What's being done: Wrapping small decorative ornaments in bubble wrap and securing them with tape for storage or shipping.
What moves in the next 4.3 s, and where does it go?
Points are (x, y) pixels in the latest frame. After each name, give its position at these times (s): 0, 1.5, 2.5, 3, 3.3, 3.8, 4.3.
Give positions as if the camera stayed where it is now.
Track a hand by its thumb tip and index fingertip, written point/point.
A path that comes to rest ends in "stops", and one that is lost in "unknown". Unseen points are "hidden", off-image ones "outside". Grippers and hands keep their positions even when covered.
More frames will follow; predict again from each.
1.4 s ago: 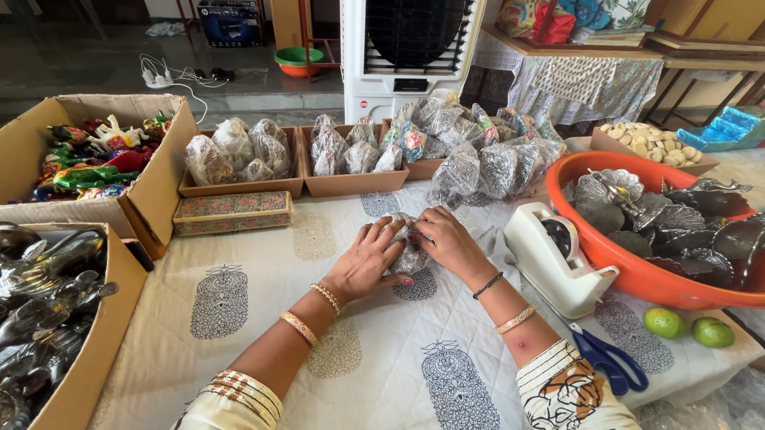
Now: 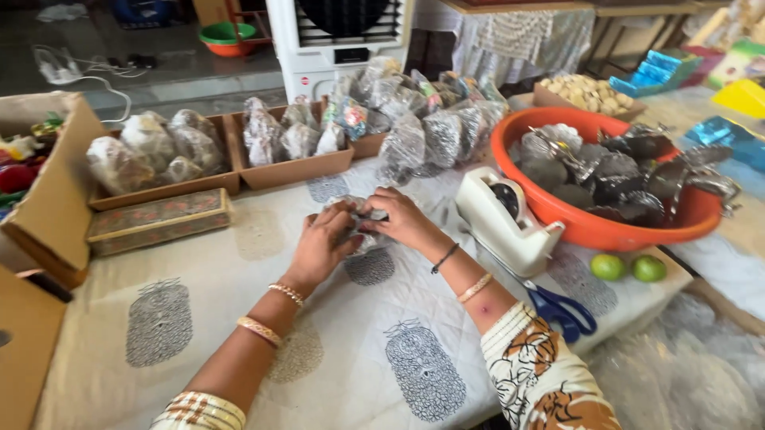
right hand: (363, 226)/(366, 212) (550, 213)/(555, 213) (548, 247)/(545, 246) (417, 244)/(423, 239) (365, 230)/(372, 223) (366, 230)/(366, 206) (374, 229)/(374, 205)

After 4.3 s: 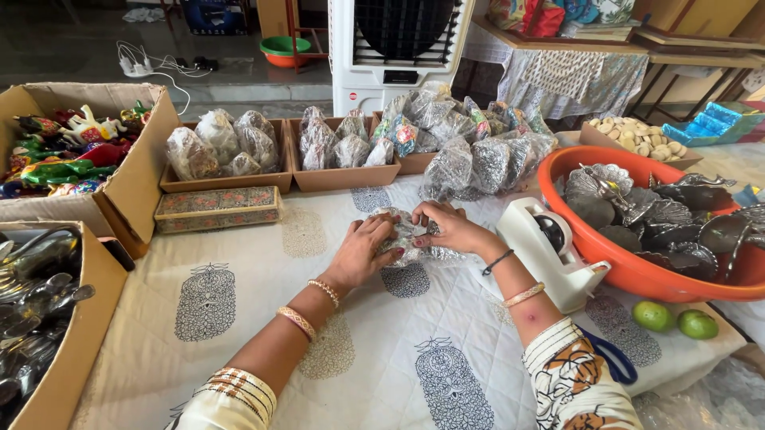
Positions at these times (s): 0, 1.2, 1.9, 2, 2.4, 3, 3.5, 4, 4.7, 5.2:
right hand: (415, 247)/(417, 224) (594, 260)/(599, 261) (617, 282)/(623, 268) (617, 290)/(617, 279) (591, 292)/(593, 293) (575, 309)/(577, 310) (432, 233)/(435, 235) (408, 227)/(413, 221) (408, 227)/(411, 222) (409, 226)/(419, 222)

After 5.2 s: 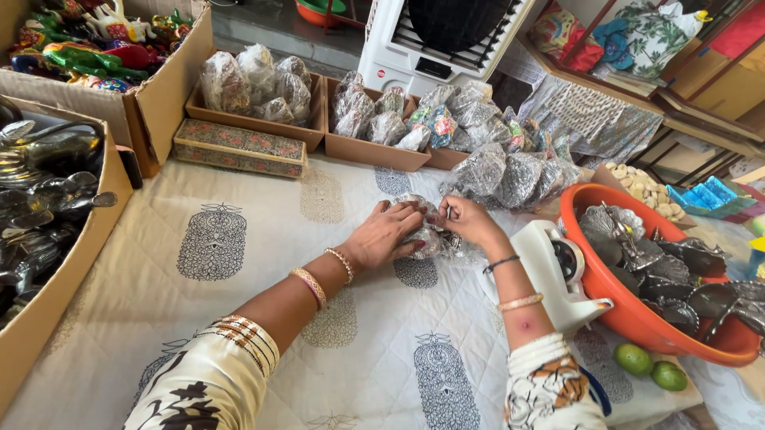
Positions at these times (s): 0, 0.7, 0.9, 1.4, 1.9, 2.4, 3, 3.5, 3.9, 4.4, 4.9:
metal ornament in bubble wrap: (427, 233) (429, 231) (432, 232) (433, 231) (434, 233) (433, 233) (437, 233) (442, 228) (429, 235) (439, 235) (442, 236)
left hand: (420, 245)/(420, 223) (422, 247)/(417, 229) (422, 246)/(420, 223) (422, 247)/(434, 222) (419, 249)/(431, 224) (419, 248)/(432, 223) (424, 247)/(433, 224) (450, 239)/(445, 209) (434, 202)/(434, 182) (442, 247)/(444, 212) (443, 249)/(440, 236)
right hand: (431, 221)/(442, 219) (443, 233)/(446, 222) (455, 215)/(454, 214) (449, 209)/(450, 191) (445, 227)/(454, 222) (452, 253)/(459, 243) (450, 236)/(455, 228) (453, 234)/(454, 223) (451, 233)/(443, 218) (453, 233)/(456, 215) (449, 238)/(458, 210)

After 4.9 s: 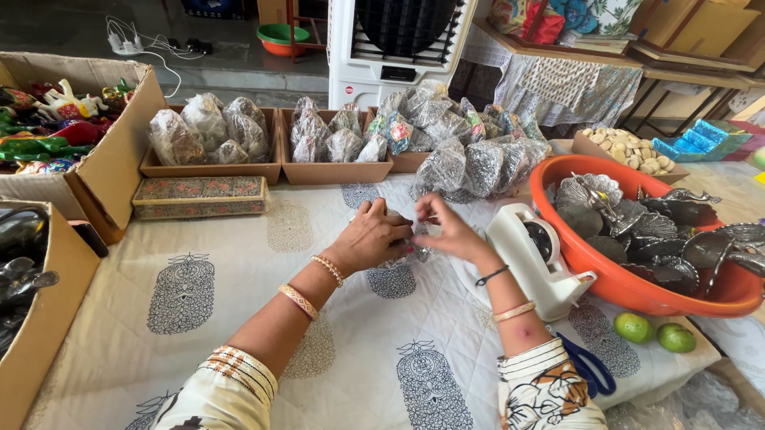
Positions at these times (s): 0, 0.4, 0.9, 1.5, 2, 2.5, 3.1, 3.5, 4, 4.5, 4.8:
right hand: (414, 241)/(417, 212) (425, 223)/(416, 215) (426, 256)/(421, 235) (452, 249)/(442, 231) (437, 231)/(428, 209) (435, 218)/(448, 214) (426, 219)/(427, 206) (428, 229)/(423, 203) (420, 232)/(419, 207) (417, 230)/(415, 215) (418, 229)/(417, 216)

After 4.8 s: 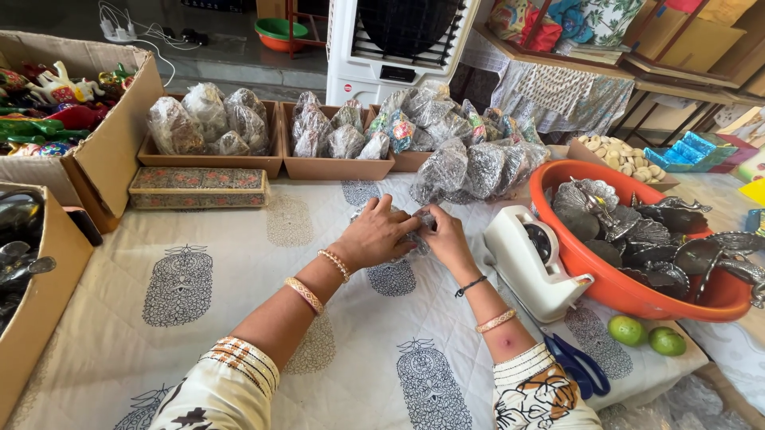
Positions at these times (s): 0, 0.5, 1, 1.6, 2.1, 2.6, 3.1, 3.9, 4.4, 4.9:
metal ornament in bubble wrap: (418, 233) (419, 236) (419, 235) (420, 236) (419, 236) (417, 236) (395, 240) stops
left hand: (414, 248)/(414, 227) (414, 251)/(425, 229) (413, 252)/(417, 243) (413, 254)/(417, 245) (411, 253)/(415, 244) (413, 252)/(412, 228) (411, 214)/(410, 199) (387, 222)/(389, 222) stops
right hand: (419, 227)/(419, 214) (433, 217)/(433, 207) (430, 213)/(425, 208) (426, 221)/(420, 210) (420, 222)/(416, 206) (421, 220)/(417, 214) (418, 219)/(417, 213) (417, 221)/(419, 211) (416, 219)/(422, 210) (416, 214)/(419, 206)

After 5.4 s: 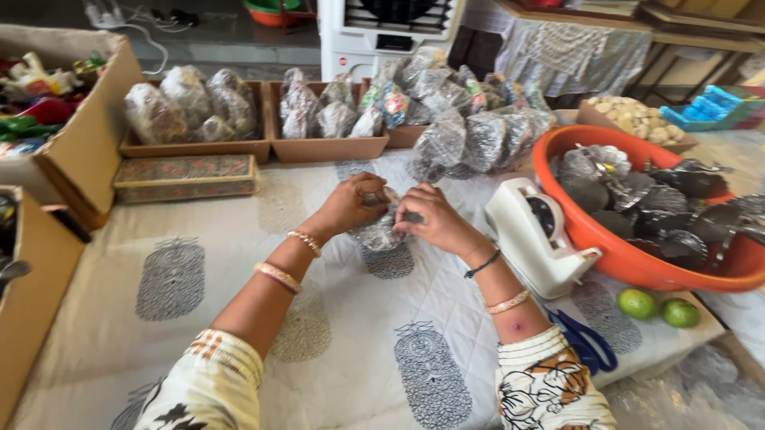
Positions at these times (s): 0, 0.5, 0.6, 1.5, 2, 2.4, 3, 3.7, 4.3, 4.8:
left hand: (384, 212)/(385, 200) (384, 214)/(385, 201) (385, 214)/(385, 202) (385, 214)/(384, 202) (385, 212)/(374, 196) (378, 222)/(380, 205) (376, 217)/(379, 207) (390, 248)/(379, 229) (390, 242)/(379, 214) (384, 239)/(367, 201)
right hand: (394, 232)/(402, 220) (395, 241)/(403, 229) (395, 240)/(402, 226) (392, 231)/(389, 206) (392, 229)/(390, 206) (393, 227)/(390, 203) (394, 227)/(392, 202) (393, 228)/(394, 205) (395, 226)/(395, 214) (392, 225)/(396, 215)

